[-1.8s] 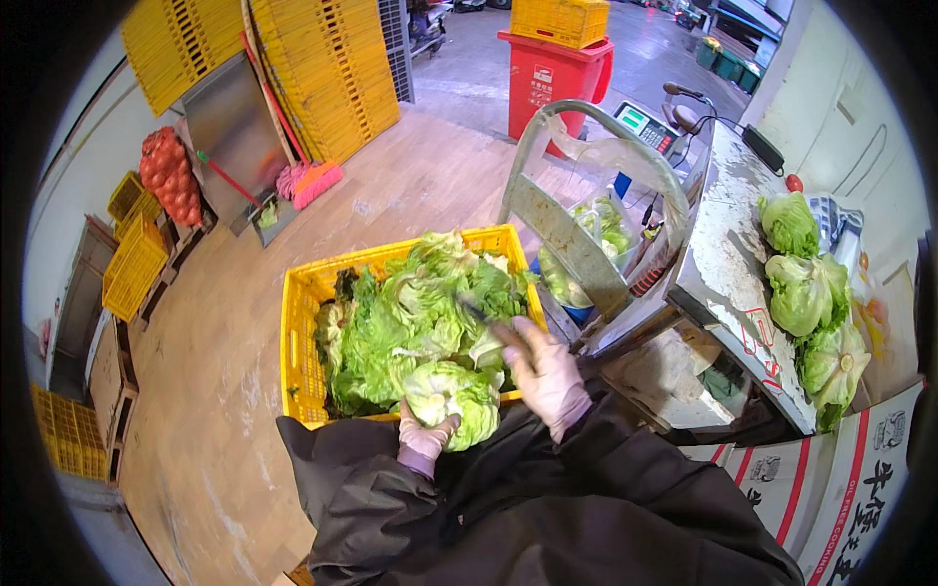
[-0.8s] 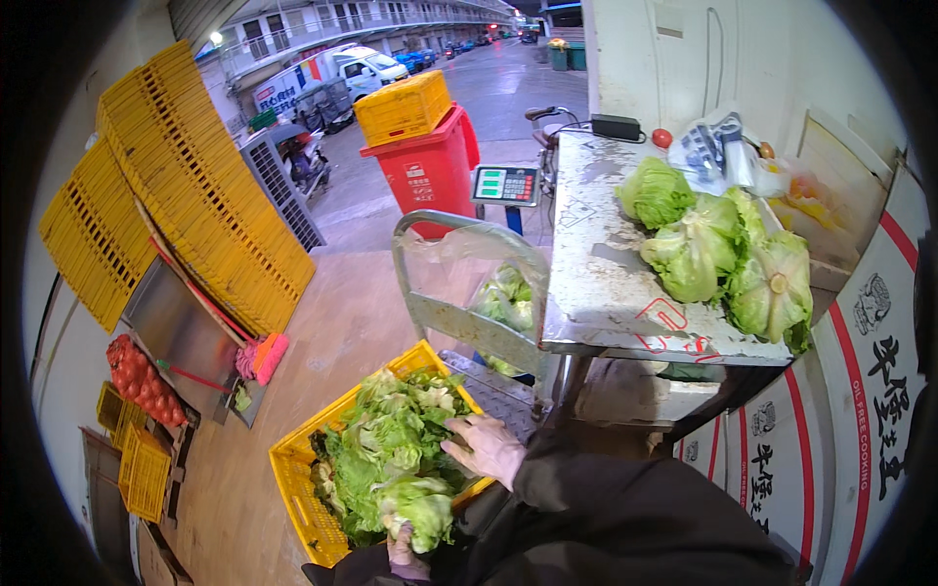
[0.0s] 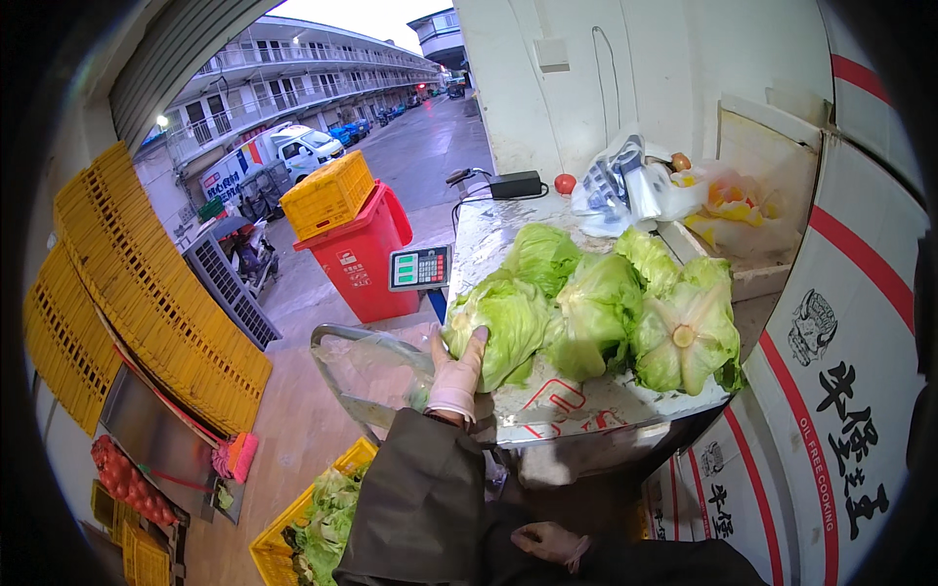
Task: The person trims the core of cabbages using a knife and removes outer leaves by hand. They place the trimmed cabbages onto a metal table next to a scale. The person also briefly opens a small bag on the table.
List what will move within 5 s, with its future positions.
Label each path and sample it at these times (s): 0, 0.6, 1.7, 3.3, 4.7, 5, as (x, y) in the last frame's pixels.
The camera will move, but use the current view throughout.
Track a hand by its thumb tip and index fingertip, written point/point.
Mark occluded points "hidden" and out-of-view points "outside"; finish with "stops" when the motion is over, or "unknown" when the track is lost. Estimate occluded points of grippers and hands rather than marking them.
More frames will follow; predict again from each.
left hand: (481, 329)/(454, 325) (397, 382)/(423, 385) outside (406, 381)/(412, 380) (526, 313)/(522, 320) (523, 317)/(522, 321)
right hand: (511, 538)/(514, 537) (512, 524)/(515, 535) (547, 436)/(561, 390) (584, 318)/(587, 335) (808, 287)/(814, 273) (813, 266)/(823, 261)

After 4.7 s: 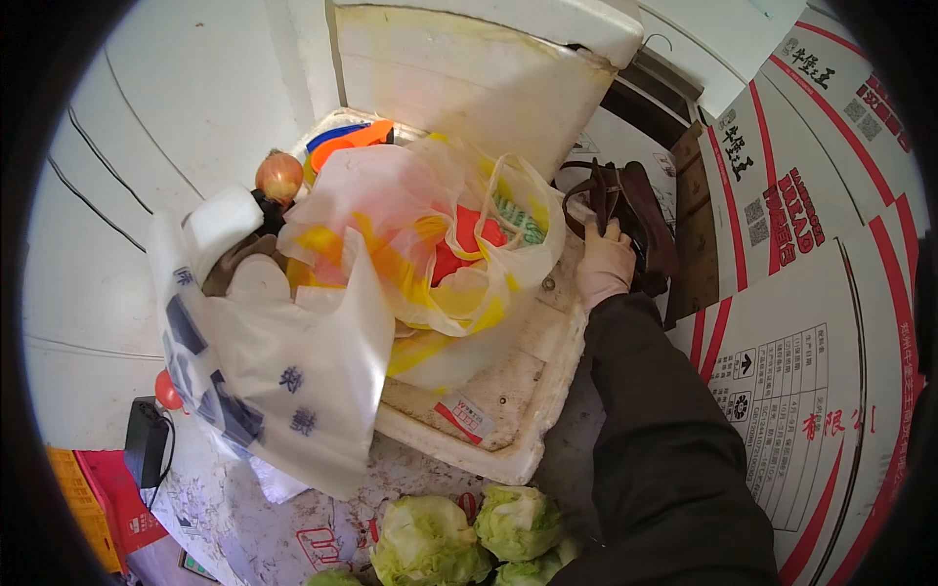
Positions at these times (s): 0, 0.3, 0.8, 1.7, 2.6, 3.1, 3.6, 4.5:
brown leather handbag: (636, 220) (639, 220) (653, 212) (155, 476) (276, 542) (267, 552) (258, 569) (268, 585)
left hand: (334, 570)/(328, 558) (334, 569)/(328, 557) outside outside (266, 560)/(250, 556) (235, 550)/(231, 552) (255, 583)/(252, 580) (226, 575)/(218, 564)
right hand: (589, 252)/(589, 221) (596, 231)/(610, 211) (674, 195)/(682, 196) (151, 473)/(145, 449) (301, 523)/(268, 491) (286, 535)/(275, 526) (283, 539)/(270, 528) (294, 544)/(282, 537)

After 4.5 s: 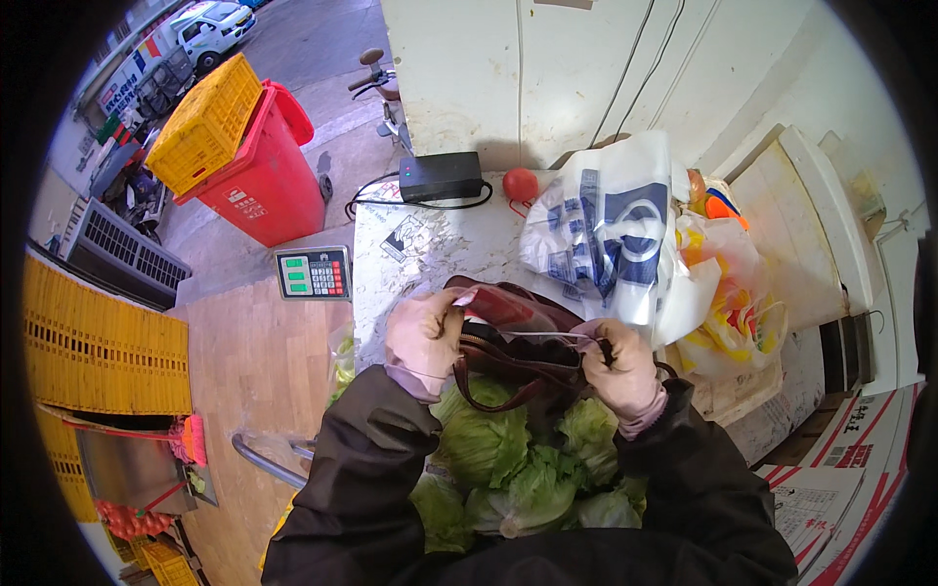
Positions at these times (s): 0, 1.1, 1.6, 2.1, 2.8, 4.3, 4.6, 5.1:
brown leather handbag: (520, 349) (520, 344) (532, 341) (521, 338) (521, 338) (492, 328) (531, 317) (532, 318)
white charger with cable: (550, 337) hidden (676, 436) hidden hidden hidden hidden hidden
pink and white paper slips: (506, 308) (479, 305) (489, 332) (519, 346) (497, 317) (493, 334) stops
pink and white card: hidden (530, 284) (530, 284) (522, 282) (555, 316) hidden hidden hidden
left hand: (454, 308)/(459, 296) (447, 318)/(462, 296) (449, 338)/(471, 316) (462, 355)/(487, 333) (468, 319)/(476, 305) (408, 321)/(410, 320) (444, 305)/(436, 319) (412, 302)/(419, 310)

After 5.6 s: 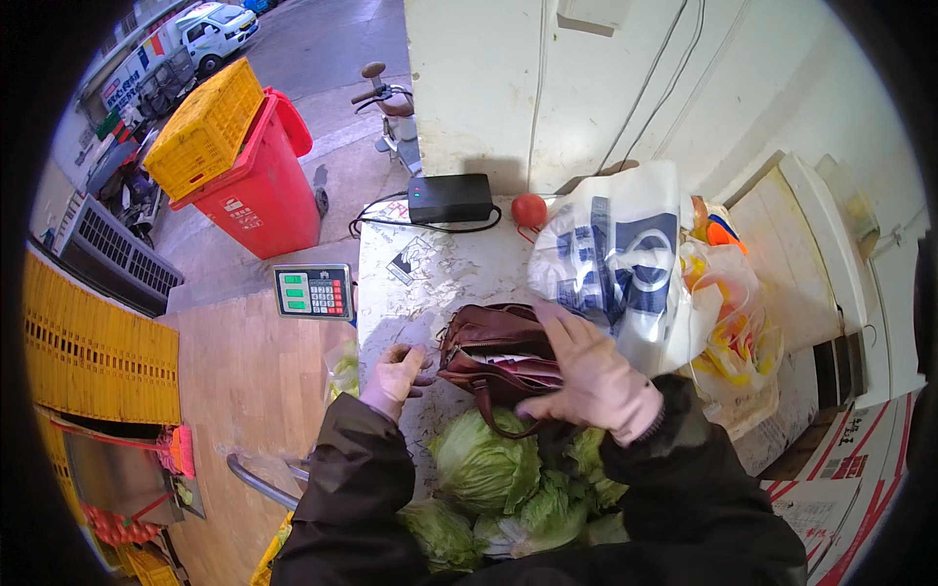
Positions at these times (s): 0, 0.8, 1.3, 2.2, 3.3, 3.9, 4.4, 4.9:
brown leather handbag: (506, 356) (510, 344) hidden (783, 425) (791, 448) hidden hidden hidden
small clear plastic pouch: (415, 340) (402, 333) (396, 330) (384, 336) (412, 333) (320, 462) outside hidden
left hand: (420, 342)/(421, 351) (406, 382)/(403, 379) (405, 377)/(402, 376) (393, 383)/(391, 376) (421, 377)/(418, 374) (393, 355)/(395, 355) outside outside
right hand: (523, 405)/(546, 301) (540, 356)/(535, 332) unknown

